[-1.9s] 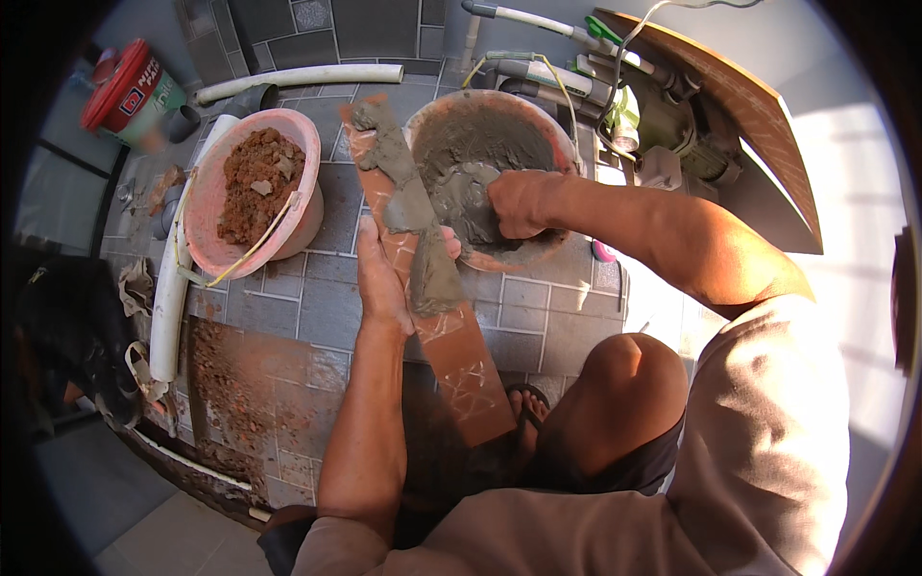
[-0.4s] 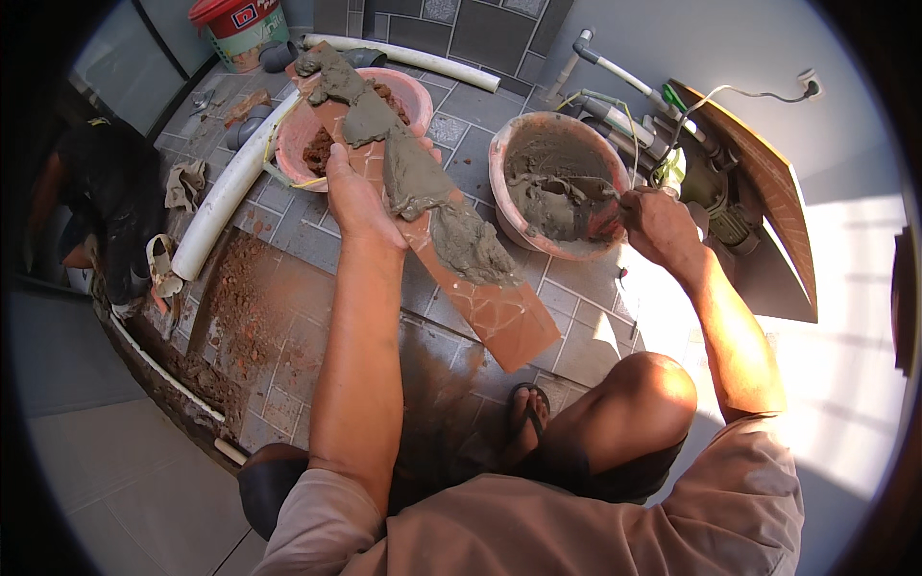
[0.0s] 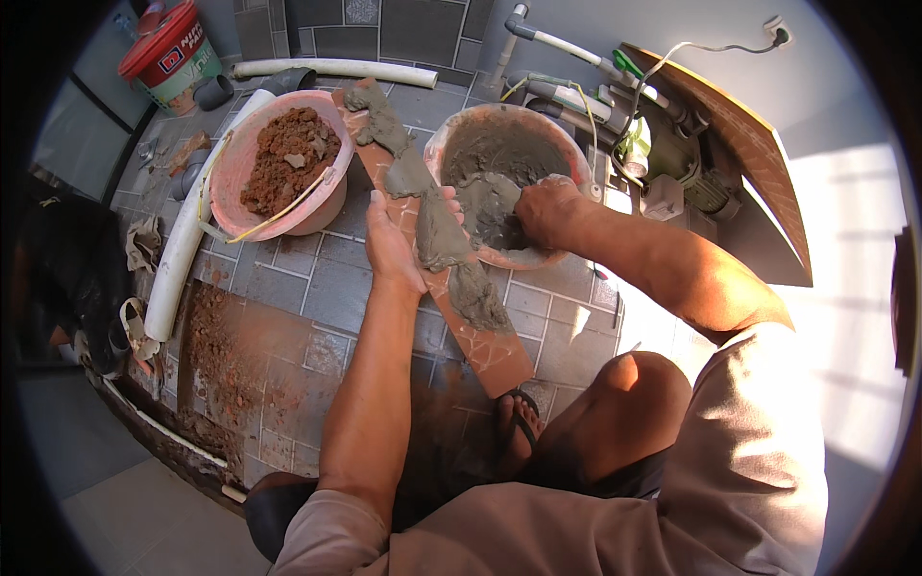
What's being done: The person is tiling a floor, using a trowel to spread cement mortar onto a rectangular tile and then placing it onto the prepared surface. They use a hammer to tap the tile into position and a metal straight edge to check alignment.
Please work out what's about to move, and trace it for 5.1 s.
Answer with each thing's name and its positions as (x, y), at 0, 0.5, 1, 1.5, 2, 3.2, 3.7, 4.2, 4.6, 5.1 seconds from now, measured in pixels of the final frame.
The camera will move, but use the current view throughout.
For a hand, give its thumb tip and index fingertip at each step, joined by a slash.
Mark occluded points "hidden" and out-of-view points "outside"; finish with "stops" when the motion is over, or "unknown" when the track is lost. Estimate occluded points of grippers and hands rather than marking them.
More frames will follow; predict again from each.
long rectangular tile strip: (432, 238) (442, 240) (412, 219) (398, 194) (368, 185) (345, 259) (327, 253) (363, 291) (368, 301) (388, 296)
mortar-covered trowel with wooden handle: (507, 202) (509, 193) (559, 200) (552, 241) (621, 199) (517, 163) (530, 201) (431, 30) (449, 48) (470, 39)
left hand: (379, 193)/(435, 179) (385, 196)/(437, 182) (331, 173)/(387, 149) (301, 140)/(336, 120) (242, 131)/(279, 109) (219, 155)/(263, 117) (209, 164)/(247, 125) (262, 179)/(341, 158) (279, 186)/(350, 170) (318, 186)/(394, 183)
right hand: (540, 229)/(542, 221) (527, 241)/(535, 244) (586, 232)/(578, 231) (551, 290)/(553, 250) (609, 246)/(617, 208) (573, 176)/(557, 153) (563, 242)/(555, 228) (488, 84)/(488, 60) (503, 95)/(503, 75) (525, 98)/(532, 79)

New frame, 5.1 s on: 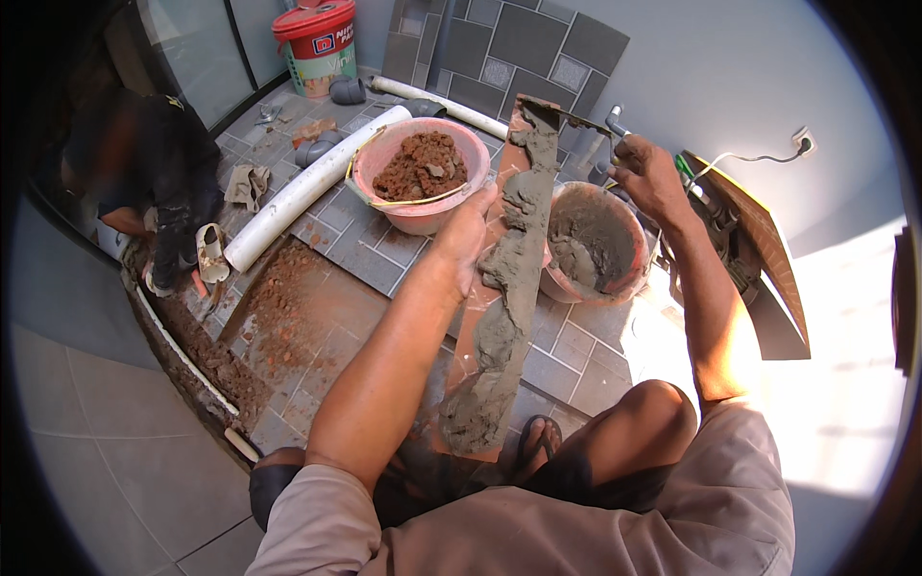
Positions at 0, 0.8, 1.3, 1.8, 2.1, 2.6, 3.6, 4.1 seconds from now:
long rectangular tile strip: (509, 271) (513, 286) (509, 274) (491, 284) (488, 277) (486, 234) (371, 332) (315, 281)
mortar-covered trowel with wooden handle: (594, 127) (582, 138) (597, 148) (564, 226) (563, 289) (622, 324) (601, 286) (592, 272)
left hand: (493, 180)/(535, 199) (500, 191)/(541, 211) (490, 190)/(527, 205) (470, 195)/(505, 204) (450, 194)/(485, 196) (425, 170)/(450, 161) (366, 183)/(394, 189) (303, 259)/(325, 224)
right hand: (617, 173)/(624, 163) (581, 187)/(596, 177) (610, 192)/(621, 183) (596, 274)/(603, 259) (593, 332)/(600, 311) (632, 342)/(637, 323) (467, 178)/(448, 180) (450, 200)/(440, 207)

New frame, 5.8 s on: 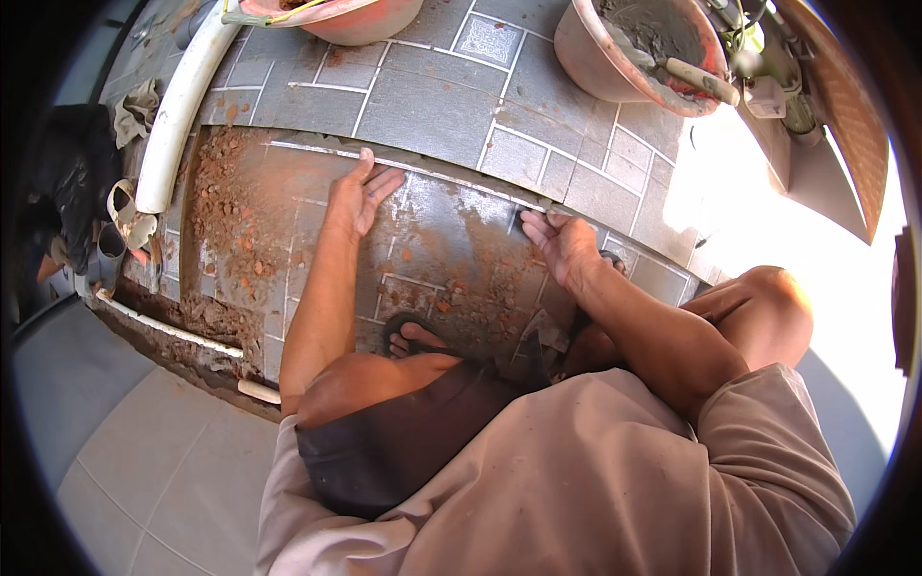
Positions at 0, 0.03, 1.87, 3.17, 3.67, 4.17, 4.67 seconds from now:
long rectangular tile strip: (439, 179) (441, 179) (438, 166) (441, 169) (444, 143) (431, 145) (460, 155)
hammer with wooden handle: (542, 343) (542, 343) hidden (591, 282) (422, 216) (379, 205) (396, 167)
left hand: (368, 147)/(379, 159) (368, 147)/(378, 160) (402, 152)/(383, 157) (395, 159)/(394, 156) (456, 138)/(427, 144) (455, 145)/(428, 147) (451, 144)/(432, 151)
right hand: (553, 214)/(544, 213) (552, 214)/(543, 212) (544, 336)/(540, 313) (643, 276)/(650, 279) (493, 212)/(462, 167) (430, 191)/(415, 171) (447, 155)/(430, 137)

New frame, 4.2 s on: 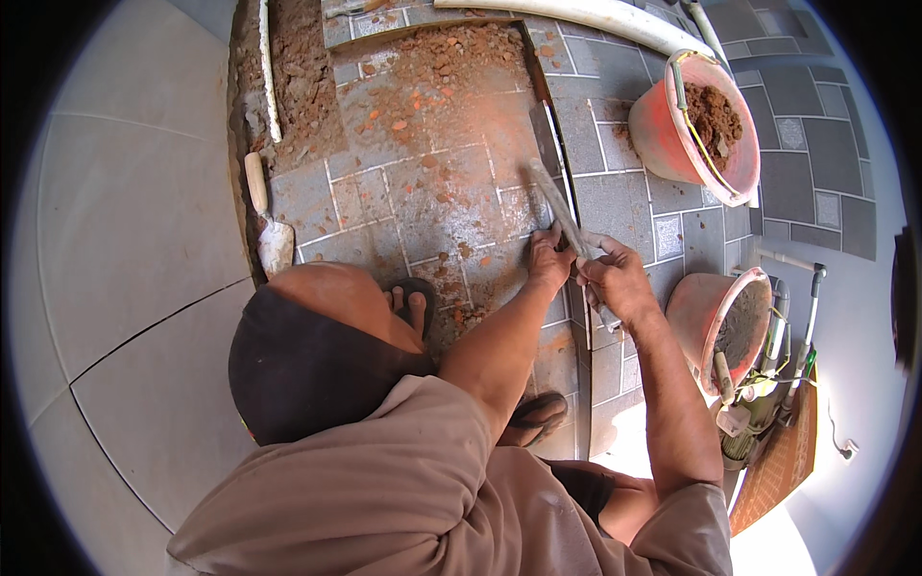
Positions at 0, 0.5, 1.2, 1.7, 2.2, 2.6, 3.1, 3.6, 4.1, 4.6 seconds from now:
long rectangular tile strip: (566, 228) (570, 254) (563, 284) (554, 281) (555, 260) (559, 233) (572, 220) (556, 217) (575, 230) (559, 230)
hammer with wooden handle: (571, 236) (612, 240) (564, 389) (583, 384) (594, 383) (589, 289) (574, 231) (566, 225) (594, 234) (632, 279)
left hand: (579, 248)/(561, 226) (579, 245)/(558, 230) (564, 230)/(548, 221) (559, 225)/(540, 218) (560, 231)/(543, 222) (564, 238)/(556, 228) (580, 247)/(571, 239) (577, 246)/(574, 234) (578, 244)/(566, 233) (547, 211)/(541, 217)
right hand: (582, 264)/(579, 241) (621, 267)/(617, 245) (574, 424)/(568, 401) (587, 422)/(582, 394) (598, 418)/(594, 400) (611, 342)/(603, 296) (584, 253)/(579, 232) (584, 248)/(579, 234) (597, 254)/(592, 243) (638, 357)/(637, 299)

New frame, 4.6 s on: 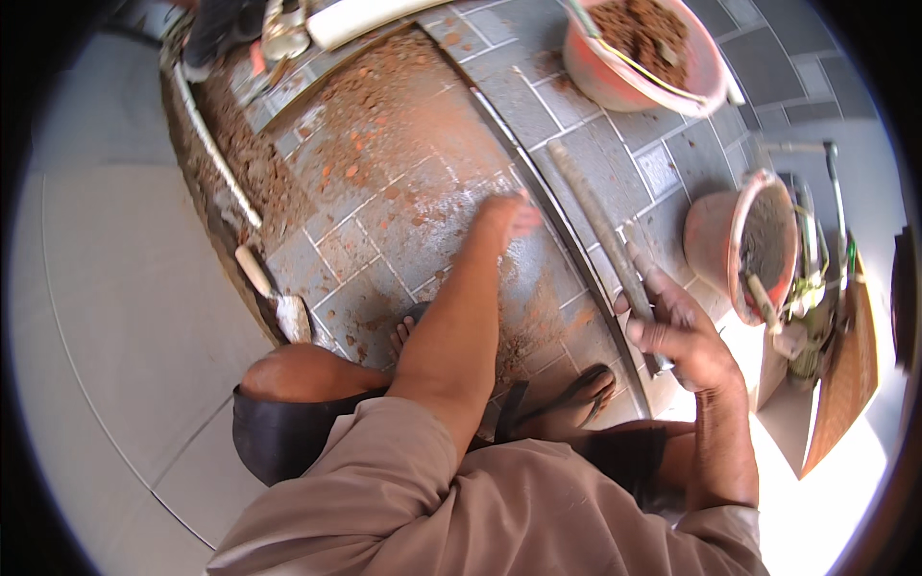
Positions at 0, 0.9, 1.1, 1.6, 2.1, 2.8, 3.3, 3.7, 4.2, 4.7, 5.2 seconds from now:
long rectangular tile strip: (547, 206) (543, 216) (546, 219) (538, 209) (555, 205) (551, 197) (548, 195) (548, 196) (552, 211) (552, 223) (556, 227)
hammer with wooden handle: (611, 248) (587, 321) (579, 314) (572, 311) (524, 296) (559, 271) (546, 269) (542, 264) (556, 295) (577, 328) (569, 355)
left hand: (526, 193)/(526, 199) (493, 121)/(478, 129) (482, 105)/(458, 110) (488, 127)/(485, 143) (504, 130)/(498, 140) (509, 128)/(501, 134) (511, 127)/(503, 133) (510, 128)/(502, 136) (506, 126)/(497, 137) (520, 151)/(490, 131) (531, 166)/(495, 142)
right hand: (634, 335)/(629, 262) (563, 371)/(564, 336) (547, 370)/(552, 327) (566, 404)/(561, 356) (548, 404)/(544, 366) (577, 379)/(560, 343) (577, 364)/(556, 340) (574, 368)/(554, 335) (560, 399)/(557, 362) (571, 422)/(567, 392) (575, 428)/(568, 406)

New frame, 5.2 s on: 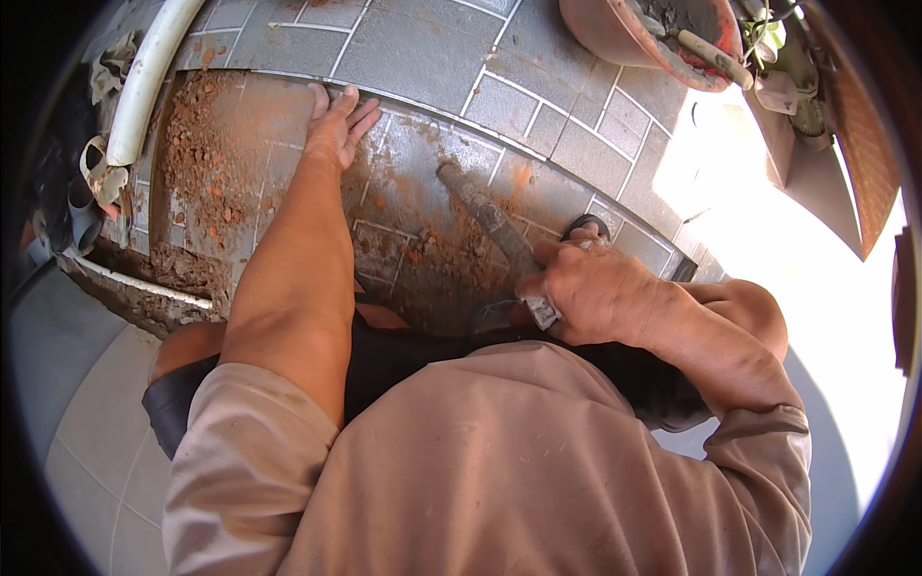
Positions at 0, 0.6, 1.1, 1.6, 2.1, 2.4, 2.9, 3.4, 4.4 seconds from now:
long rectangular tile strip: (428, 115) (441, 117) (447, 122) (441, 119) (439, 119) (444, 119) (444, 119) (439, 117) (425, 111)
hammer with wooden handle: (504, 238) (525, 251) (534, 236) (529, 253) (528, 235) (522, 257) (535, 234) (538, 223) (514, 209)
left hand: (354, 86)/(318, 92) (393, 93)/(341, 98) (422, 102)/(352, 105) (424, 103)/(351, 105) (421, 101)/(356, 102) (423, 101)/(357, 102) (423, 100)/(358, 105) (419, 100)/(355, 103) (387, 87)/(357, 96)
right hand: (559, 313)/(539, 292) (573, 325)/(544, 304) (575, 310)/(555, 295) (590, 326)/(558, 302) (584, 307)/(566, 293) (579, 313)/(557, 300) (584, 296)/(564, 292) (581, 301)/(567, 293) (579, 272)/(543, 217)

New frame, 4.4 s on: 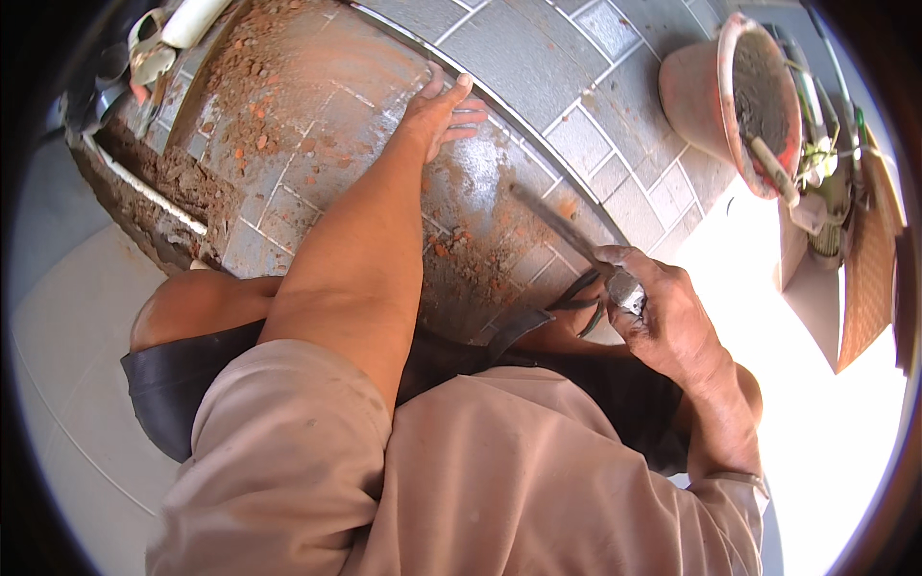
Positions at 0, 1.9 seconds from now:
long rectangular tile strip: (500, 115) (486, 84)
hammer with wooden handle: (579, 242) (404, 83)
left hand: (479, 78)/(438, 75) (499, 88)/(495, 87)
right hand: (618, 317)/(605, 258) (505, 140)/(436, 96)

